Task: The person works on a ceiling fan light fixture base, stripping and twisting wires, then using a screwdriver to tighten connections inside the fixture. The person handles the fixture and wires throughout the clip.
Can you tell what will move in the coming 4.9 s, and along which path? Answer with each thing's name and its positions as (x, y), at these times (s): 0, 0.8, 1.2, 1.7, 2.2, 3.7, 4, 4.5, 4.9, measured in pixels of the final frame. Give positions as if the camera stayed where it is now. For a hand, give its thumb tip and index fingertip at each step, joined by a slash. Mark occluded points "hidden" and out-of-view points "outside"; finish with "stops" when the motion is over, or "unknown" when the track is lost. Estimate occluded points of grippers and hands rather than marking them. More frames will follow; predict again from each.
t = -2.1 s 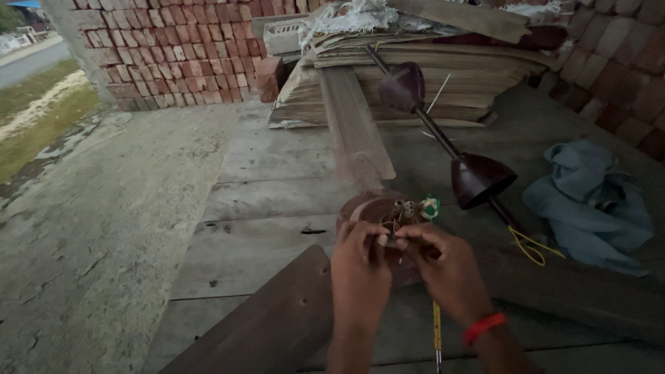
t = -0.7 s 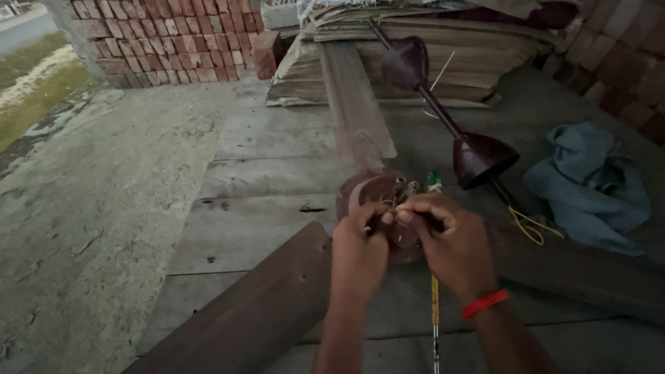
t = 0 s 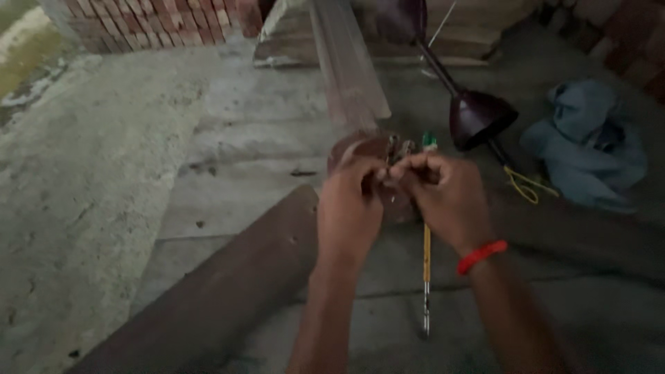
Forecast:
pale green capacitor with black leads: hidden hidden hidden (362, 192) (337, 196) (381, 227) hidden hidden hidden
left hand: (373, 180)/(378, 166) (370, 190)/(378, 172) (373, 194)/(384, 169) (354, 158)/(360, 155) (311, 164)/(292, 147) (374, 198)/(380, 183) (372, 188)/(371, 178) (360, 191)/(364, 177) (364, 199)/(368, 182)
right hand: (396, 172)/(394, 171) (392, 178)/(392, 167) (398, 177)/(390, 169) (405, 160)/(411, 133) (412, 166)/(408, 154) (410, 174)/(399, 160) (411, 171)/(400, 157) (397, 175)/(389, 167) (384, 179)/(381, 168)

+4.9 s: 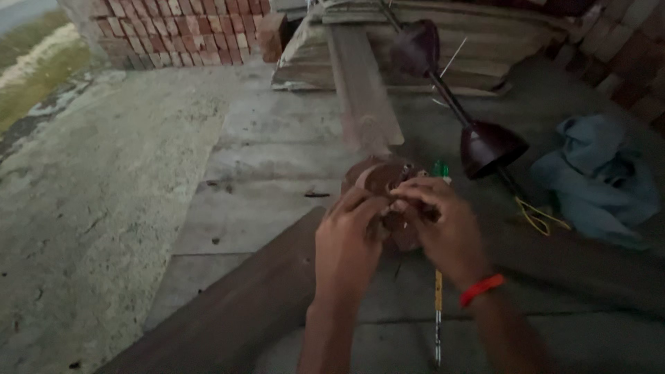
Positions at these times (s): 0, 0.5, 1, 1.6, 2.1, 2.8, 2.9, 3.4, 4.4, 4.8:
left hand: (378, 221)/(382, 205) (383, 222)/(384, 201) (377, 224)/(383, 202) (374, 213)/(378, 197) (368, 207)/(365, 199) (384, 216)/(386, 204) (386, 217)/(387, 205) (385, 219)/(389, 209) (377, 226)/(385, 207) (359, 200)/(363, 191)
right hand: (398, 203)/(395, 192) (403, 205)/(404, 199) (398, 204)/(399, 195) (437, 193)/(431, 179) (479, 205)/(475, 192) (416, 210)/(420, 205) (407, 211)/(409, 208) (402, 214)/(401, 204) (405, 211)/(398, 199) (402, 207)/(402, 192)

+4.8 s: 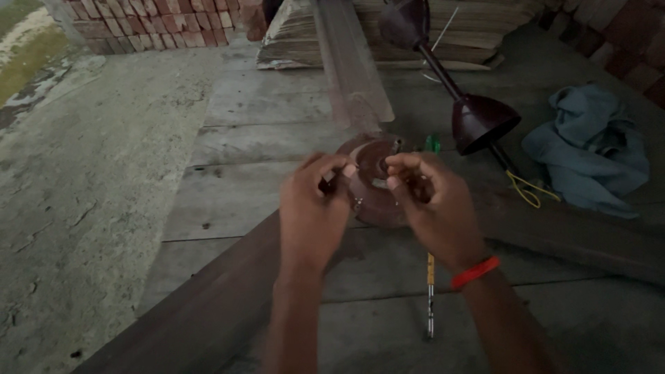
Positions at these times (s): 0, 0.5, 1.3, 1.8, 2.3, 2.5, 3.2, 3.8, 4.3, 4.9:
pale green capacitor with black leads: hidden hidden (346, 215) (343, 214) (339, 212) (338, 211) (341, 212) (334, 201) (329, 192) (250, 153)
left hand: (345, 175)/(349, 165) (349, 168)/(347, 159) (348, 163)/(348, 153) (340, 162)/(339, 153) (339, 164)/(343, 156) (340, 163)/(344, 155) (342, 162)/(347, 152) (343, 164)/(349, 155) (327, 152)/(326, 142) (260, 180)/(270, 173)

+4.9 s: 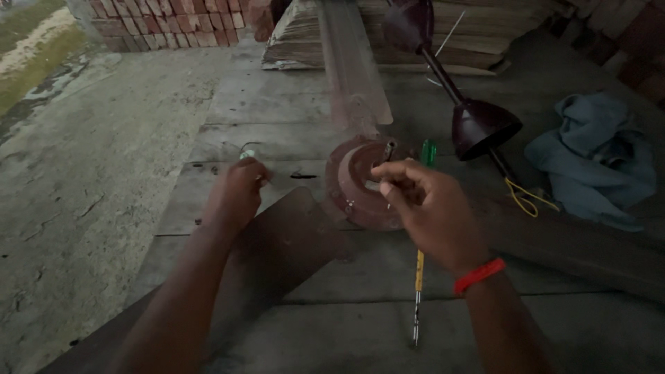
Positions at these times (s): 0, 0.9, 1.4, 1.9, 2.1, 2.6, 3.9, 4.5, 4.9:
pale green capacitor with black leads: (247, 155) (228, 178) stops
screwdriver with green handle and yellow shaft: (421, 253) (422, 243) (418, 225) (442, 108) (352, 103) (360, 93) (360, 112) (388, 122) (382, 106)
left hand: (257, 182)/(267, 176) (292, 209)/(289, 183) (359, 247)/(327, 201) (344, 248)/(327, 199) (362, 255)/(324, 197) (334, 226)/(337, 208) (333, 229)/(337, 213) (355, 200)/(358, 177) (349, 193)/(353, 179)
right hand: (381, 186)/(374, 173) (400, 230)/(409, 222) (408, 220)/(407, 222) (406, 139)/(415, 123) (343, 136)/(348, 125) (349, 141)/(346, 130) (335, 145)/(339, 144) (363, 128)/(351, 153) (372, 66)/(403, 40)

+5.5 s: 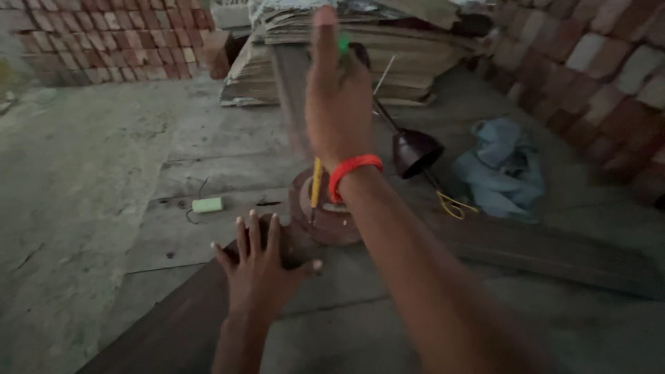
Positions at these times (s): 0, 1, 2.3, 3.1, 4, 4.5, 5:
screwdriver with green handle and yellow shaft: (323, 140) (319, 145) (294, 144) (302, 144) (335, 141) (310, 140) (322, 136)
right hand: (327, 23)/(319, 82) (317, 34)/(329, 83) (273, 47)/(264, 69) (286, 11)/(288, 52) (370, 18)/(358, 47) (317, 14)/(312, 55) (337, 18)/(330, 59)

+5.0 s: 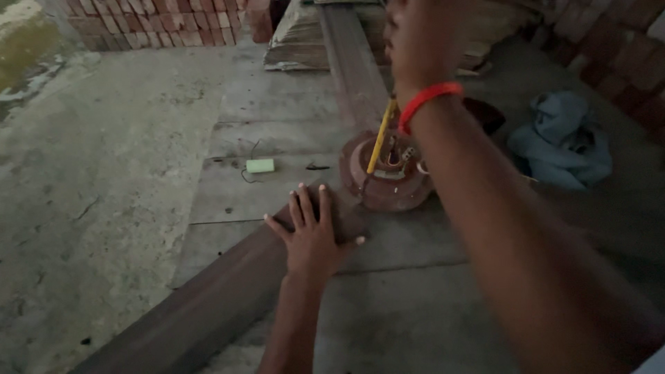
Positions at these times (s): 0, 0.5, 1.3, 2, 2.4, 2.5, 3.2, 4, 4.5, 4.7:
screwdriver with green handle and yellow shaft: (393, 102) (387, 106) (376, 105) (398, 97) (397, 92) (400, 92) (410, 102) (379, 97) (382, 97) (395, 95)
right hand: outside/(411, 18) outside/(412, 18) outside/(385, 27) outside/(422, 4) outside/(419, 4) outside/(424, 7) outside/(450, 25) outside outside/(397, 14) outside/(418, 10)

